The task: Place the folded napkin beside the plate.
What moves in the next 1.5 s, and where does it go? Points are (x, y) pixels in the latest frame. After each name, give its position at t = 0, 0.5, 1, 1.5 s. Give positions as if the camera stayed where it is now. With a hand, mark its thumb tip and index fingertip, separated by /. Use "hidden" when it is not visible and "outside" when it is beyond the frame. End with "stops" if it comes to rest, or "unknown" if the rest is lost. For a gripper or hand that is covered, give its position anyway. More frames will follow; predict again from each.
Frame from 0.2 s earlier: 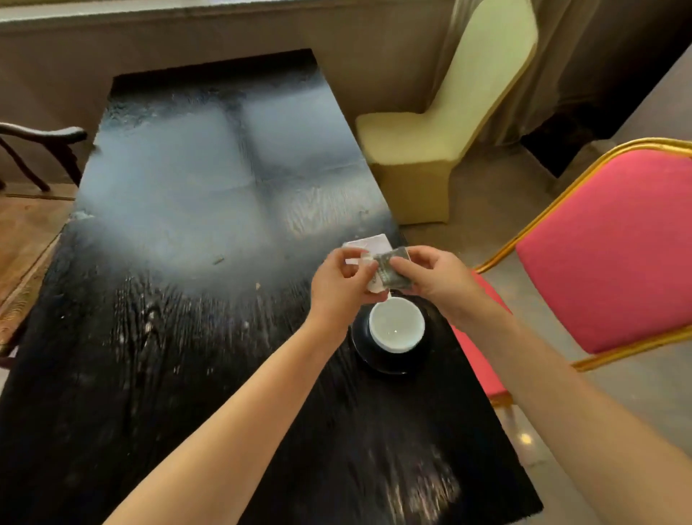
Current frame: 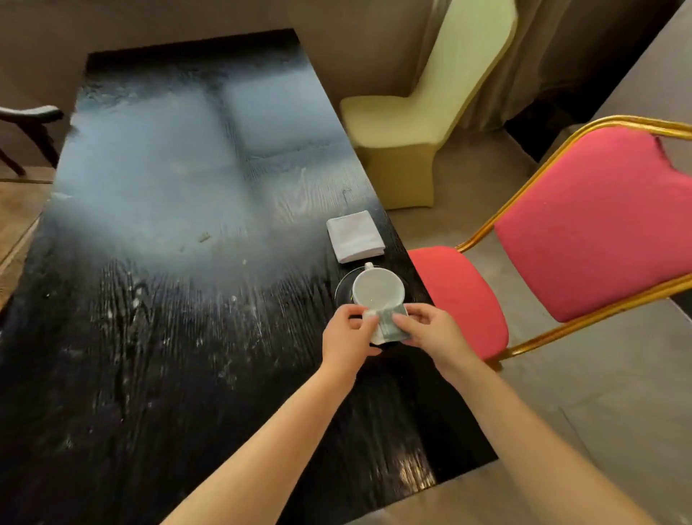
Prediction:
small translucent plastic box with dark contents: (386, 325) (408, 376) stops
left hand: (374, 313)/(372, 311) (413, 390)/(391, 362) (414, 385)/(394, 350) (412, 388)/(392, 349)
right hand: (393, 318)/(395, 309) (418, 366)/(419, 354) (419, 383)/(414, 346) (417, 386)/(414, 344)

